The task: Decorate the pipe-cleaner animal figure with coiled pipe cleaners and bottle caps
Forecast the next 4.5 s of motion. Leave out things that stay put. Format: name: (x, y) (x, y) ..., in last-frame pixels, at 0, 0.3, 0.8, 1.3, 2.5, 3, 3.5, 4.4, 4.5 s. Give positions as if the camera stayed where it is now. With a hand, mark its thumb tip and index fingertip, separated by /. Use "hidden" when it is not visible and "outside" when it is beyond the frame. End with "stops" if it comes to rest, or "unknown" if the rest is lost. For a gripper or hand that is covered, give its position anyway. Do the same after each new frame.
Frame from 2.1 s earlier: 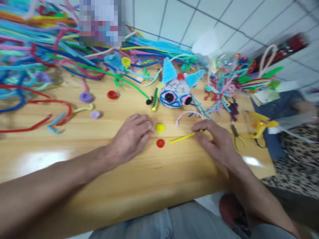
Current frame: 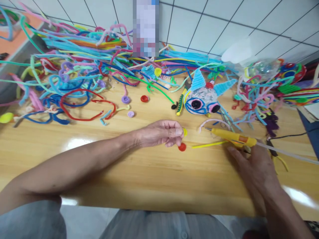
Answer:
left hand: (187, 131)/(179, 137) (193, 139)/(179, 145) (188, 138)/(178, 145) (184, 147)/(178, 148) (186, 146)/(178, 146) (186, 149)/(180, 149) (186, 146)/(180, 147) (186, 149)/(180, 149) (186, 150)/(180, 150)

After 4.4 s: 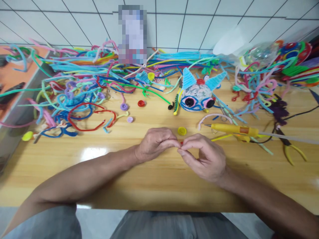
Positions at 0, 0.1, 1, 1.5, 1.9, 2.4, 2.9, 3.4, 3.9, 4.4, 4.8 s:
yellow hot glue gun: (236, 131) (236, 131) (236, 131) (236, 131) (236, 131) (236, 131) (236, 129) (234, 133) (229, 129) (226, 133) (226, 132)
left hand: (182, 147)/(178, 148) (182, 148)/(178, 149) (182, 144)/(168, 185) (183, 146)/(165, 191) (184, 148)/(172, 186) (183, 148)/(177, 152) (179, 141)/(182, 137) (181, 154)/(184, 135) (184, 159)/(186, 136) (182, 160)/(185, 135) (182, 160)/(184, 136)
right hand: (181, 148)/(181, 153) (180, 149)/(180, 154) (185, 139)/(182, 137) (186, 149)/(174, 147) (187, 146)/(181, 151) (221, 150)/(222, 151) (232, 135)/(236, 132) (227, 138)/(228, 133) (214, 132)/(216, 127) (212, 137)/(212, 130) (209, 137)/(214, 128)

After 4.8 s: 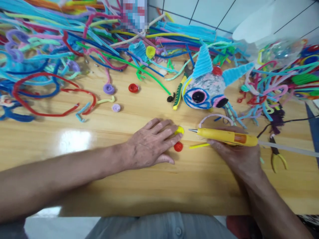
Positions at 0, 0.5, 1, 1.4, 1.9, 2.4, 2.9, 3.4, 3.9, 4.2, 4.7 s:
yellow hot glue gun: (228, 137) (223, 136) (217, 137) (214, 137) stops

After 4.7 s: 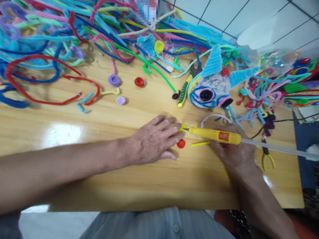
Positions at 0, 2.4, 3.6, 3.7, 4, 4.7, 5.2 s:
red pipe-cleaner coil: (181, 143) (181, 143) (185, 145) (185, 144) (188, 146) (186, 128) (184, 127)
yellow hot glue gun: (215, 135) (305, 147) (303, 147) stops
left hand: (177, 157)/(183, 134) (175, 153)/(184, 135) (176, 147)/(178, 136) stops
right hand: (211, 135)/(211, 132) (275, 150)/(290, 159) (186, 147)/(186, 144) (185, 147)/(186, 143) (189, 148)/(189, 146) (185, 129)/(186, 127) (183, 129)/(184, 128)

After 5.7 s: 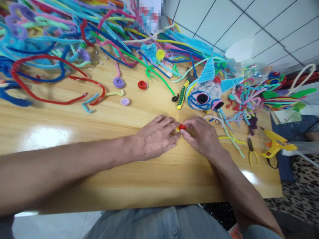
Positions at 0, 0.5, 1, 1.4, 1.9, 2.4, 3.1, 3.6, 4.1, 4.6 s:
red pipe-cleaner coil: (182, 127) (183, 127) (182, 128) (184, 128) (183, 132) (192, 125) (188, 132) (187, 133) stops
yellow pipe-cleaner coil: (178, 129) (178, 129) (178, 129) (181, 128) (183, 133) (185, 133) (185, 133) (185, 133) (184, 133) (183, 134)
left hand: (175, 141)/(179, 134) (176, 141)/(180, 135) (176, 138)/(174, 135) (178, 131)/(181, 126) (188, 135)/(183, 130) (179, 131)/(179, 129) (177, 138)/(176, 139) (176, 138)/(175, 139) (178, 137)/(179, 140) (178, 138)/(178, 141)
right hand: (182, 129)/(182, 128) (183, 131)/(184, 126) (183, 130)/(181, 126) (186, 130)/(184, 127) (183, 134)/(184, 129) (191, 128)/(191, 125) (190, 134)/(186, 131) (189, 135)/(186, 134) stops

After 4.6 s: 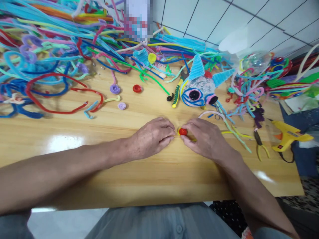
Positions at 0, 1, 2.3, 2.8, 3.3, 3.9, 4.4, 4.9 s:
red pipe-cleaner coil: (183, 132) (181, 135) (177, 132) stops
left hand: (174, 136)/(175, 140) (186, 139)/(182, 140) (183, 139)/(178, 136) stops
right hand: (185, 133)/(182, 132) (179, 136)/(178, 130) (180, 133)/(180, 131) (179, 133)/(179, 132) (178, 133)/(179, 132) (180, 134)/(179, 133) (182, 131)/(182, 128) (179, 134)/(180, 130)

